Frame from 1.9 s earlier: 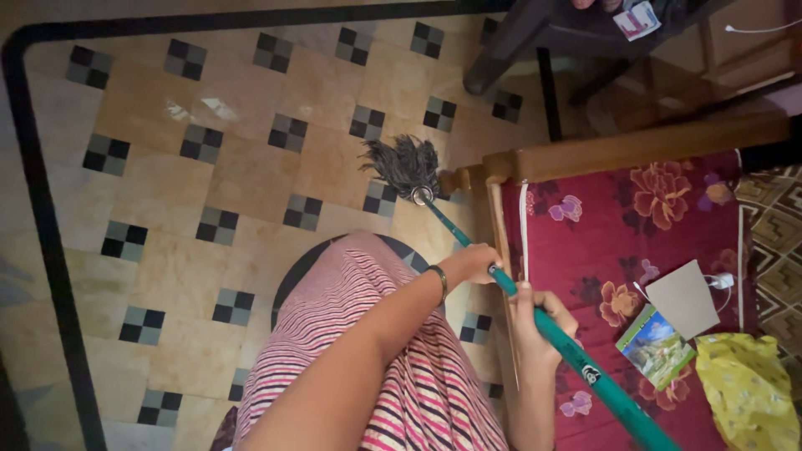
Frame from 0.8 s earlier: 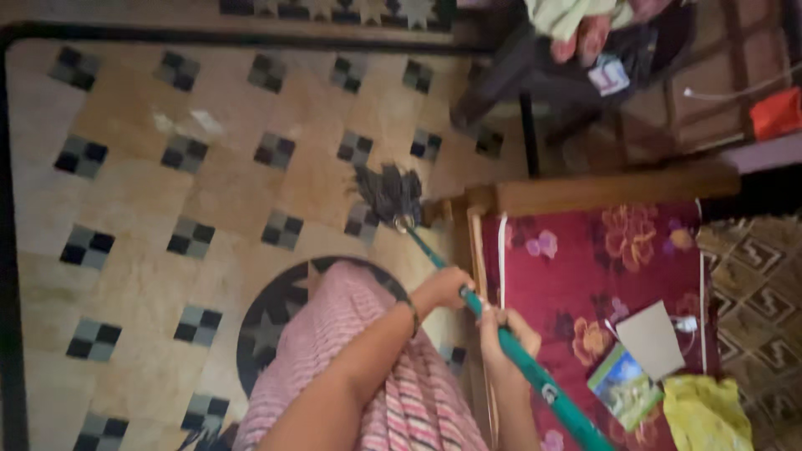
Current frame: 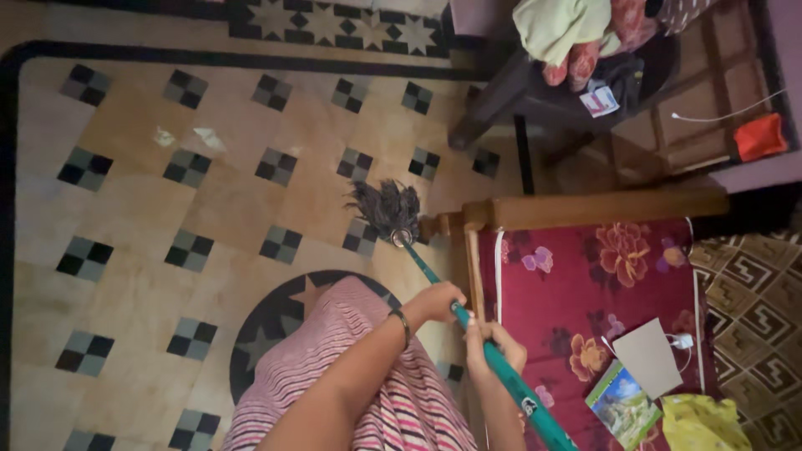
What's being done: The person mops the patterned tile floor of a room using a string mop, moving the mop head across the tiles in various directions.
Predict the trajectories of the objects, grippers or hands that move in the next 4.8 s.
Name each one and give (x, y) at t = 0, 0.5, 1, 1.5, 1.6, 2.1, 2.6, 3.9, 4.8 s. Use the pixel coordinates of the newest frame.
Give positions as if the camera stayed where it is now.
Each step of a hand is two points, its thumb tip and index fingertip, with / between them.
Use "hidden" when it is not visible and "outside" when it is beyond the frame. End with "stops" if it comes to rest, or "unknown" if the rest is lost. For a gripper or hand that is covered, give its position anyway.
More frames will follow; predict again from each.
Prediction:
string mop with green handle: (429, 273) (411, 272) (299, 281) (214, 313) (225, 311) (363, 287) (384, 287) (267, 310) (82, 328)
left hand: (468, 318)/(453, 313) (439, 321)/(443, 308) (344, 312)/(341, 307) (286, 314)/(271, 321) (301, 315)/(286, 319) (415, 327)/(398, 318) (421, 326)/(426, 318) (265, 362)/(243, 361) outside
right hand: (473, 324)/(471, 337) (461, 329)/(460, 338) (345, 344)/(353, 352) (274, 387)/(282, 380) (283, 388)/(295, 387) (410, 370)/(415, 371) (413, 333)/(416, 325) (306, 289)/(295, 300) (130, 324)/(142, 318)

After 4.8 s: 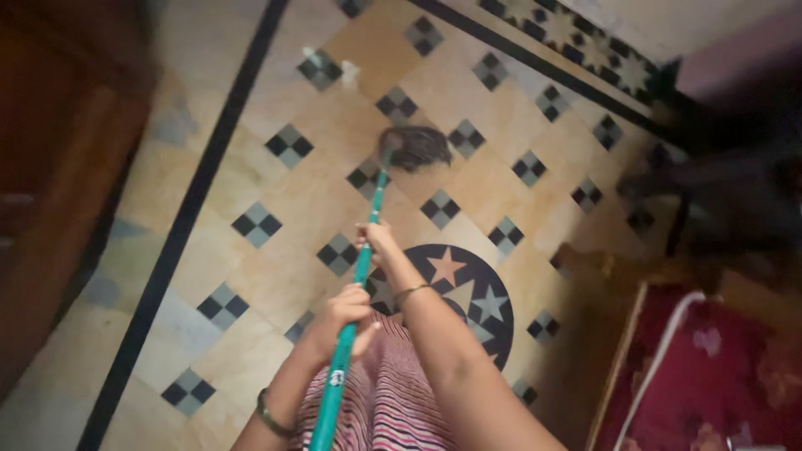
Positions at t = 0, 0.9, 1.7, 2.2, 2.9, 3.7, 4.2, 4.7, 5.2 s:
string mop with green handle: (373, 218) (301, 249) (538, 368) (534, 377) (232, 339) (246, 364) (437, 391) (555, 432) outside
left hand: (373, 325)/(355, 326) (331, 364)/(308, 367) outside outside outside outside outside outside outside
right hand: (360, 226)/(370, 225) (296, 262)/(299, 255) (493, 350)/(496, 350) (488, 356)/(488, 358) (217, 343)/(227, 331) (229, 363)/(239, 353) (397, 367)/(403, 365) (507, 393)/(511, 392) (519, 420)/(522, 419)

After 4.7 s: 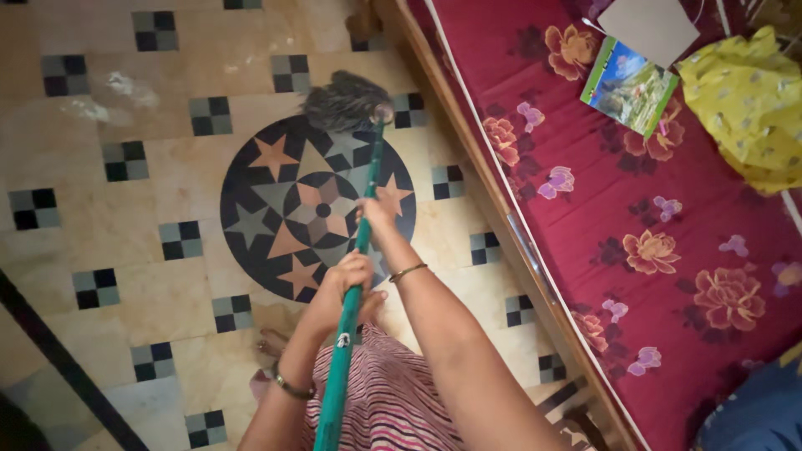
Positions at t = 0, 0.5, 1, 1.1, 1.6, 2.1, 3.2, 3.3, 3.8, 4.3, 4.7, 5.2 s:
string mop with green handle: (371, 192) (408, 200) (263, 276) (222, 307) outside outside (272, 343) (308, 323) (443, 288) (425, 308) (265, 361) outside
left hand: (385, 296)/(357, 292) (410, 308)/(386, 300) (264, 419)/(244, 424) outside outside outside outside outside (449, 419)/(429, 414) (412, 441)/(396, 440) outside outside
right hand: (359, 200)/(362, 196) (395, 209)/(398, 205) (272, 280)/(277, 273) (238, 309)/(245, 297) outside outside (276, 338)/(283, 321) (306, 318)/(313, 303) (424, 282)/(428, 281) (405, 304)/(410, 299) (271, 357)/(274, 338) outside

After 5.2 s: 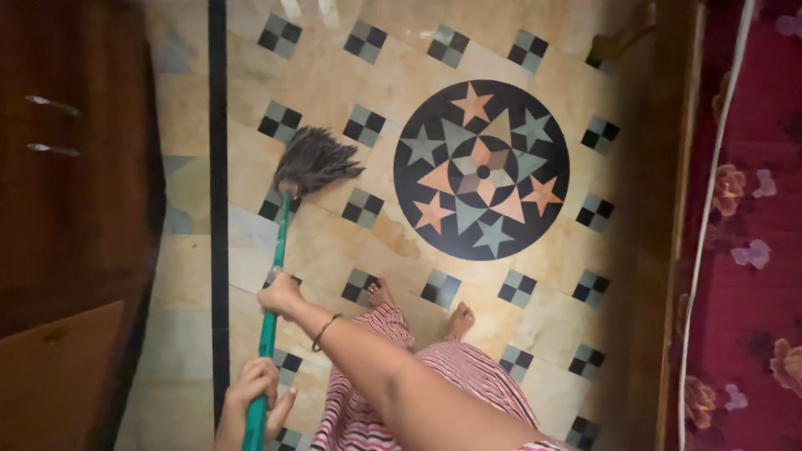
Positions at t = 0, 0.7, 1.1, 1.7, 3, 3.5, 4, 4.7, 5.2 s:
string mop with green handle: (278, 261) (436, 279) (576, 322) (557, 339) (398, 326) (554, 359) (548, 378) (281, 354) (174, 399)
left hand: (291, 389)/(264, 402) (440, 411)/(424, 402) (573, 440)/(563, 426) outside/(549, 449) outside outside outside outside outside
right hand: (265, 295)/(275, 272) (406, 282)/(406, 279) (529, 311)/(529, 313) (510, 327)/(514, 323) (372, 325)/(379, 316) (513, 341)/(513, 345) (500, 357)/(494, 354) (272, 365)/(281, 346) (164, 434)/(182, 409)

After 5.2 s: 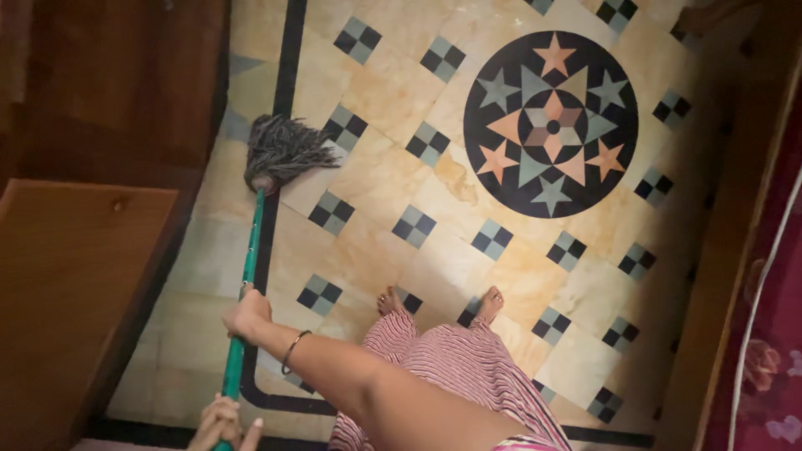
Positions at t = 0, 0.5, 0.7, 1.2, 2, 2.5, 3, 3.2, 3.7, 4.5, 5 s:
string mop with green handle: (249, 276) (361, 248) (453, 238) (634, 290) (551, 162) (346, 84) (314, 189) (362, 180) (545, 200) (595, 245) (407, 196)
left hand: (256, 410)/(235, 428) (358, 380)/(332, 388) (450, 361)/(429, 359) (624, 375)/(623, 363) (548, 247)/(540, 237) (351, 197)/(331, 200) (328, 308)/(308, 318) (380, 300)/(358, 307) (563, 308)/(557, 293) (609, 353)/(605, 335) (414, 330)/(398, 321)
right hand: (232, 311)/(247, 293) (338, 264)/(345, 251) (415, 248)/(418, 240) (575, 282)/(579, 284) (500, 177)/(506, 172) (316, 128)/(326, 114) (291, 231)/(300, 222) (333, 211)/(337, 205) (492, 203)/(490, 206) (531, 246)/(535, 241) (367, 223)/(374, 213)

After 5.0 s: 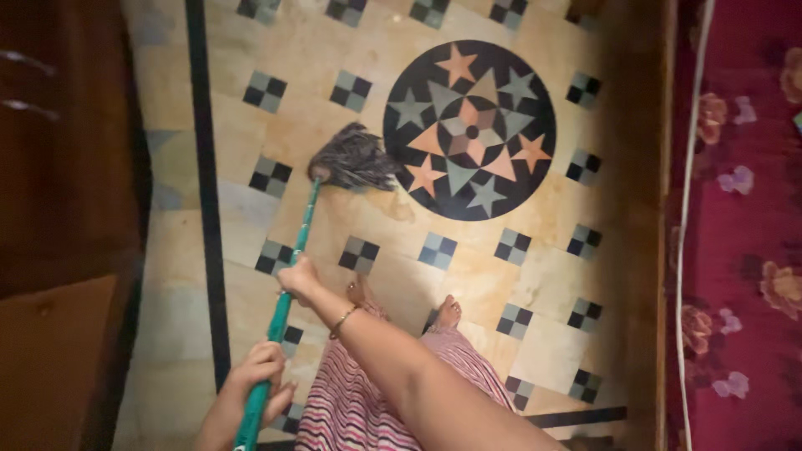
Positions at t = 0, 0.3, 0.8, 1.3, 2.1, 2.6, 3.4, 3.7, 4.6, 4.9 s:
string mop with green handle: (298, 251) (281, 263) (371, 181) (530, 218) (480, 255) (466, 263) (433, 260) (367, 232) (267, 302) (300, 257)
left hand: (292, 388)/(268, 387) (274, 401)/(249, 398) (457, 215)/(438, 224) (622, 236)/(604, 222) (478, 246)/(465, 235) (506, 288)/(477, 268) (478, 309)/(478, 302) (413, 252)/(411, 251) (316, 286)/(303, 282) (342, 255)/(336, 241)
right hand: (283, 275)/(292, 262) (262, 288)/(272, 274) (353, 174)/(345, 169) (504, 216)/(493, 210) (525, 292)/(540, 291) (520, 315)/(530, 309) (537, 357)/(546, 338) (473, 303)/(484, 288) (377, 294)/(397, 286) (434, 288)/(450, 281)

